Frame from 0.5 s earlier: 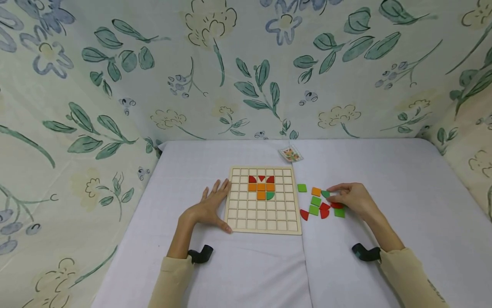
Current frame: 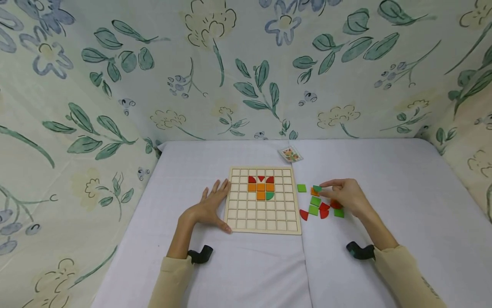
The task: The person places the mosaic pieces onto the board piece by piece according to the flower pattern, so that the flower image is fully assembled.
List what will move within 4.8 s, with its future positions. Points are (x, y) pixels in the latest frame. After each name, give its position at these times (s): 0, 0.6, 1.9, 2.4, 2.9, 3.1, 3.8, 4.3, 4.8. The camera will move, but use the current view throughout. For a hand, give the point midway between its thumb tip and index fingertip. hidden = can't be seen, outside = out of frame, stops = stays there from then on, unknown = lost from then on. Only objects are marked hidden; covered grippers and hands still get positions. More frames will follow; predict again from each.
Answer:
teal quarter-circle tile: (317, 188) (271, 193) (252, 195) stops
right hand: (325, 190) (277, 194) (259, 197) (259, 197) (272, 188) (288, 185) (324, 186) (323, 194) (322, 201)

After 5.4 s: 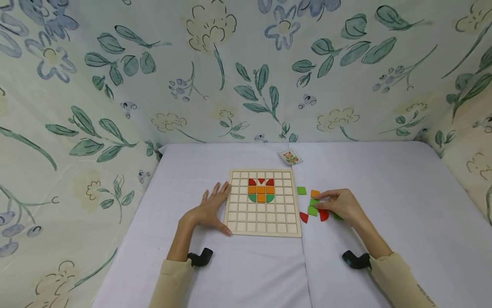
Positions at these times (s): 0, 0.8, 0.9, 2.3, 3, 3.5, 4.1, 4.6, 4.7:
green square tile: (314, 203) (315, 200) (314, 200) (310, 197) (305, 194) (272, 205) (264, 208) stops
right hand: (320, 203) (321, 200) (321, 200) (317, 199) (311, 197) (276, 207) (269, 210) stops

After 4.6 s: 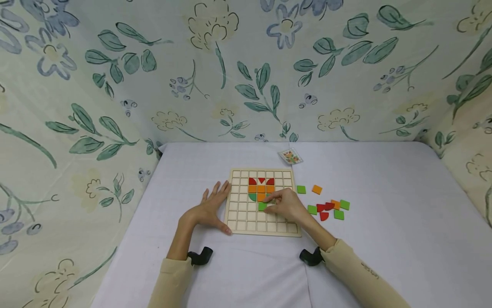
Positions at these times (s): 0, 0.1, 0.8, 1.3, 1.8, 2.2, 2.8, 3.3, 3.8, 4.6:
right hand: (268, 208) (267, 208) (271, 204) (299, 198) (320, 198) (330, 202) (330, 205) (330, 199) (335, 199) (334, 201)

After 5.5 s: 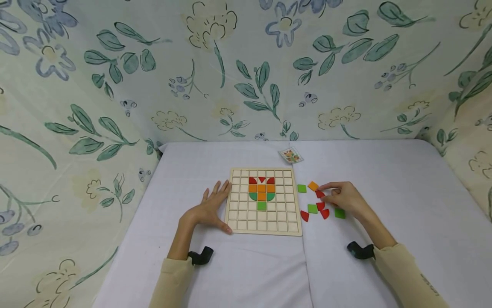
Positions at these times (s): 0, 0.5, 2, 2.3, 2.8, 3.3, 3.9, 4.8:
red quarter-circle tile: (320, 194) (318, 194) (318, 195) (317, 194) (317, 193) (289, 199) (274, 206) (272, 206)
right hand: (325, 195) (323, 195) (324, 197) (323, 196) (322, 195) (293, 202) (279, 208) (277, 208)

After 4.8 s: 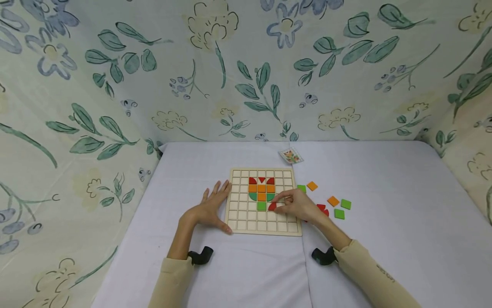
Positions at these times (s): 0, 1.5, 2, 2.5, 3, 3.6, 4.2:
right hand: (277, 208) (310, 193) stops

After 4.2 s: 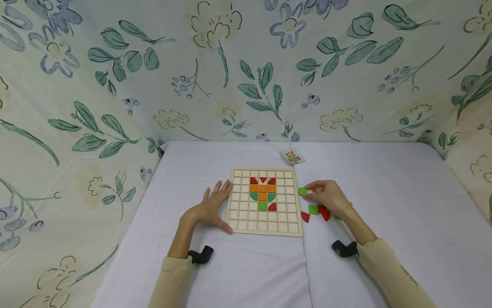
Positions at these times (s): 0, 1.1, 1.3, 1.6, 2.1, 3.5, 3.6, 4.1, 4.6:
green square tile: (303, 192) (288, 204) (285, 207) stops
right hand: (309, 194) (294, 206) (291, 209) (289, 209) (289, 209) (314, 204) (316, 205) (325, 209) (324, 209)

